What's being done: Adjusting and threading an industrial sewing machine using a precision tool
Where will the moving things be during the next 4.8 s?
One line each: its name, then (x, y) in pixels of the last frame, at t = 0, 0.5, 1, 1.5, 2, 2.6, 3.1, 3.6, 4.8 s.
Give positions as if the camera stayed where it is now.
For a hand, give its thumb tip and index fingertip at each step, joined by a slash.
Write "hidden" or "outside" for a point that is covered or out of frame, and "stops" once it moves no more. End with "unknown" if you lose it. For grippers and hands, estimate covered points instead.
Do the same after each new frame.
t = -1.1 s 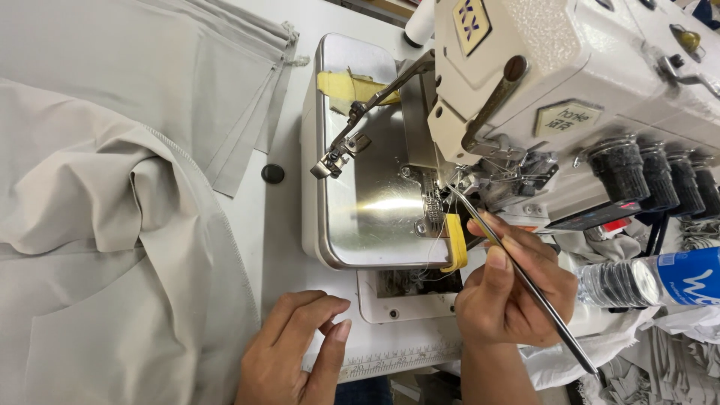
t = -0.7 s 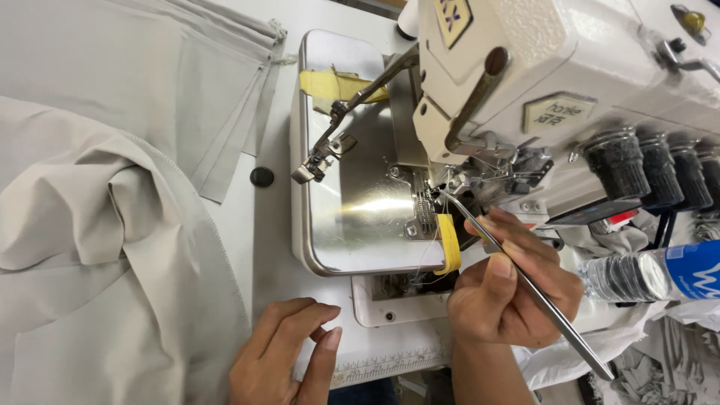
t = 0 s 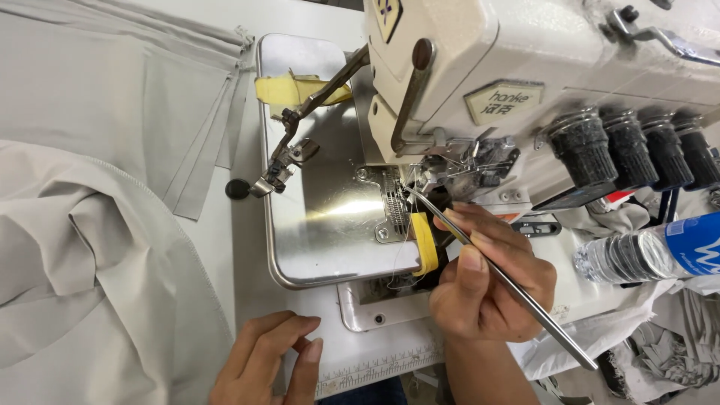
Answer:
long metal tweezers: (502, 276) (496, 280) (494, 281) (492, 283) (493, 284) (495, 284) (496, 284) (493, 282) (541, 328)
left hand: (311, 334)/(316, 325) (308, 337)/(314, 327) (310, 338)/(317, 329) (308, 340)/(316, 332) (310, 343)/(317, 332) (310, 342)/(316, 330) (311, 343)/(316, 331) (312, 342)/(317, 332) (310, 350)/(319, 318)
right hand: (473, 253)/(472, 238) (469, 254)/(465, 238) (467, 255)/(469, 241) (469, 257)/(470, 242) (467, 257)/(471, 242) (468, 256)/(472, 242) (469, 255)/(472, 243) (467, 255)/(473, 240) (511, 318)/(508, 296)

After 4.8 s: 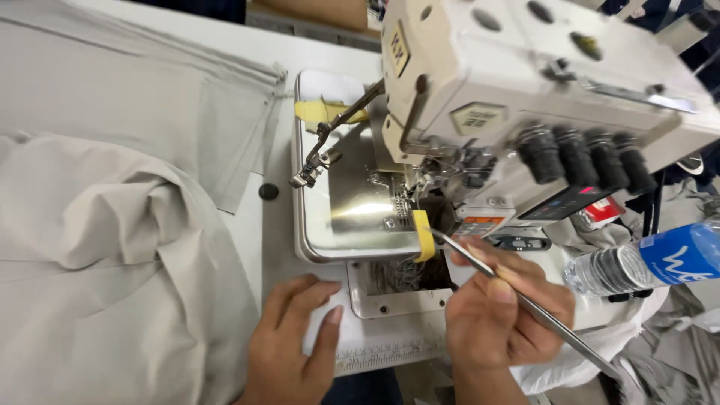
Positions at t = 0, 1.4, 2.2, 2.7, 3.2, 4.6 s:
long metal tweezers: (525, 301) (526, 301) (526, 301) (526, 301) (526, 301) outside
black thread snips: (518, 243) (516, 249) (463, 343) (525, 306) (539, 256) (539, 256)
thin sewing thread: (420, 223) (421, 256) (425, 270) (444, 277) (432, 276) (462, 278)
left hand: (338, 315)/(345, 292) (453, 310)/(453, 309) (451, 321)/(455, 320) (464, 328)/(463, 323) (432, 315)/(432, 320) (450, 307)/(451, 300)
right hand: (500, 287)/(498, 274) (530, 254)/(527, 248) (470, 321)/(457, 356) (519, 317)/(512, 320) (524, 282)/(518, 263) outside/(522, 401)

